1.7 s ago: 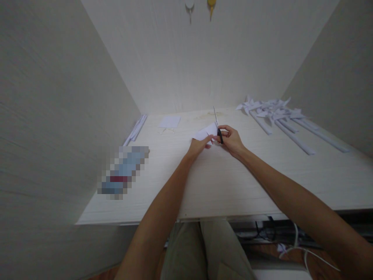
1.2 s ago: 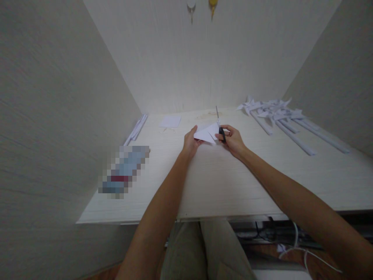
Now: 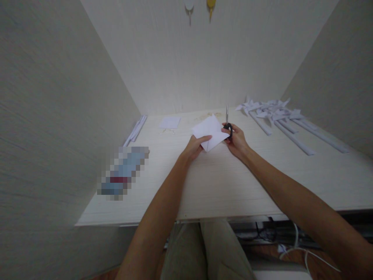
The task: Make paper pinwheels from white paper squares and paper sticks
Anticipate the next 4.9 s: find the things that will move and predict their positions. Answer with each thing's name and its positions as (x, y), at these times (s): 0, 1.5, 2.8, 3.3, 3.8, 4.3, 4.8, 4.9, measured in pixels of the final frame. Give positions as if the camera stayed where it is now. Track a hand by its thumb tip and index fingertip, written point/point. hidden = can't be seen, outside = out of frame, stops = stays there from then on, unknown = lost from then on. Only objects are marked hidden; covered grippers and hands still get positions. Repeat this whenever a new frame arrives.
creased white paper square: (210, 132) (196, 126) (198, 127) (200, 126) (202, 126) (202, 127) (199, 125) (193, 126)
black-handled scissors: (227, 124) (208, 132) (215, 129) (217, 129) (218, 128) (219, 128) (221, 128) (217, 128)
left hand: (212, 137)/(212, 129) (205, 129)/(202, 130) (205, 129)/(202, 129) (207, 130)/(204, 128) (208, 130)/(205, 129) (208, 131)/(206, 130) (206, 132)/(204, 130) (202, 130)/(199, 128)
right hand: (221, 130)/(224, 126) (201, 144)/(207, 133) (208, 138)/(212, 131) (209, 136)/(213, 131) (210, 135)/(214, 131) (210, 136)/(215, 132) (213, 133)/(215, 131) (212, 133)/(213, 132)

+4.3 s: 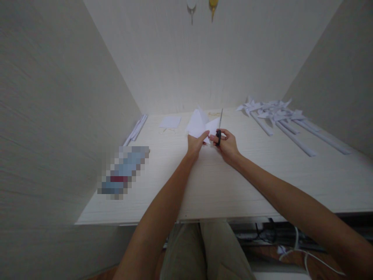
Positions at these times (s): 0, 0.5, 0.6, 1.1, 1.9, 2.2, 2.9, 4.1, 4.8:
creased white paper square: (203, 127) (199, 125) (193, 126) (180, 127) (177, 127) (177, 127) (177, 127) (174, 129) (173, 129)
black-handled scissors: (220, 128) (221, 128) (218, 128) (204, 139) (203, 141) stops
left hand: (209, 131)/(206, 131) (207, 132)/(205, 130) (202, 130)/(199, 128) (189, 127)/(188, 126) (184, 127)/(184, 126) (185, 128)/(184, 125) (185, 128)/(185, 126) (182, 128)/(180, 127) (182, 128)/(180, 127)
right hand: (210, 136)/(215, 132) (213, 133)/(216, 131) (213, 133)/(213, 132) (203, 145)/(201, 143) (203, 147)/(200, 145) (202, 147)/(200, 145) (204, 147)/(200, 146) stops

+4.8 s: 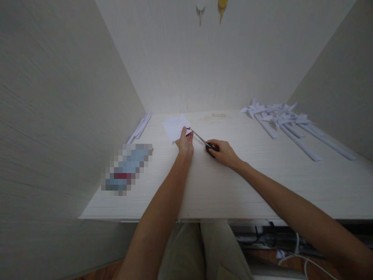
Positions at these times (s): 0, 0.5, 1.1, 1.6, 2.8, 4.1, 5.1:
creased white paper square: (177, 128) (176, 129) (177, 129) (178, 128) (184, 125) (208, 127) (211, 127)
black-handled scissors: (205, 143) (208, 141) (220, 136) (215, 138) (214, 140) (209, 142) (209, 142)
left hand: (185, 128)/(183, 127) (184, 128)/(182, 127) (186, 128)/(185, 128) (187, 128)/(185, 128) (193, 126)/(192, 126) (215, 136)/(212, 134) (216, 136)/(213, 135)
right hand: (208, 149)/(204, 147) (210, 147)/(207, 144) (224, 141)/(224, 137) (221, 142)/(218, 138) (220, 142)/(217, 139) (216, 134)/(219, 138) (215, 140)/(217, 138)

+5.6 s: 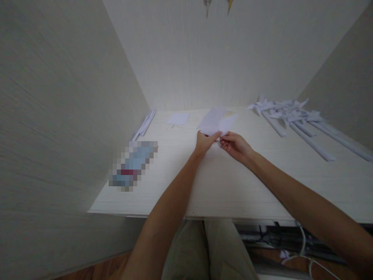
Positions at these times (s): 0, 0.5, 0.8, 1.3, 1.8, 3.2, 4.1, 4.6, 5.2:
creased white paper square: (217, 124) (208, 121) (208, 122) (211, 122) (213, 123) (213, 129) (215, 134) stops
left hand: (221, 133)/(219, 132) (216, 129)/(213, 126) (217, 129)/(214, 127) (218, 131)/(215, 128) (219, 131)/(216, 129) (215, 128)/(212, 124) (214, 128)/(212, 128) stops
right hand: (221, 138)/(224, 136) (220, 140)/(223, 137) (220, 136)/(222, 136) (219, 140)/(223, 137) (219, 139)/(224, 140) (228, 130)/(230, 133) (219, 136)/(221, 140) (219, 137)/(220, 138) (216, 140)/(217, 140)

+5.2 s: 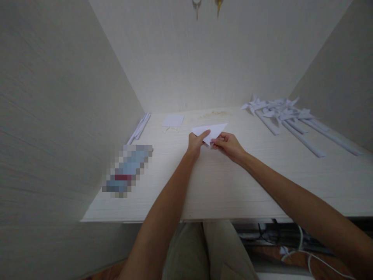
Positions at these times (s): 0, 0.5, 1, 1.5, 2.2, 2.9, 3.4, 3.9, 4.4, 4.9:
creased white paper square: (210, 132) (210, 132) (210, 132) (210, 132) (212, 132) (212, 130) (212, 123) (213, 126) (208, 124) (208, 124)
right hand: (211, 141)/(212, 141) (210, 147)/(209, 139) (210, 146)/(209, 140) (209, 147)/(208, 141) (210, 143)/(215, 146) (209, 145)/(209, 144) (224, 128)/(227, 133) (228, 126)/(232, 133) (215, 133)/(218, 140) (213, 137)/(214, 141)

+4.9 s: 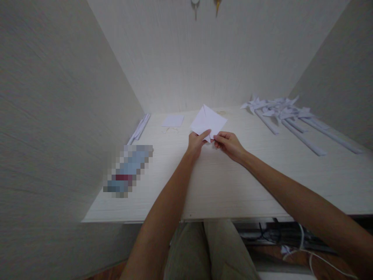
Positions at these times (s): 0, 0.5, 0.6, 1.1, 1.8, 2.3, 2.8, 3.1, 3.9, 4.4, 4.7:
creased white paper square: (208, 124) (208, 124) (208, 123) (208, 123) (208, 122) (210, 124) (211, 123) (211, 123) (209, 128) (210, 134) (207, 130)
right hand: (213, 137)/(214, 141) (210, 144)/(211, 141) (211, 144)/(210, 140) (211, 143)/(212, 142) (212, 140)/(212, 142) (211, 140)/(214, 142) (208, 142)/(210, 142) (209, 142)/(212, 144) (225, 127)/(228, 132) (223, 127)/(227, 134) (213, 136)/(216, 142)

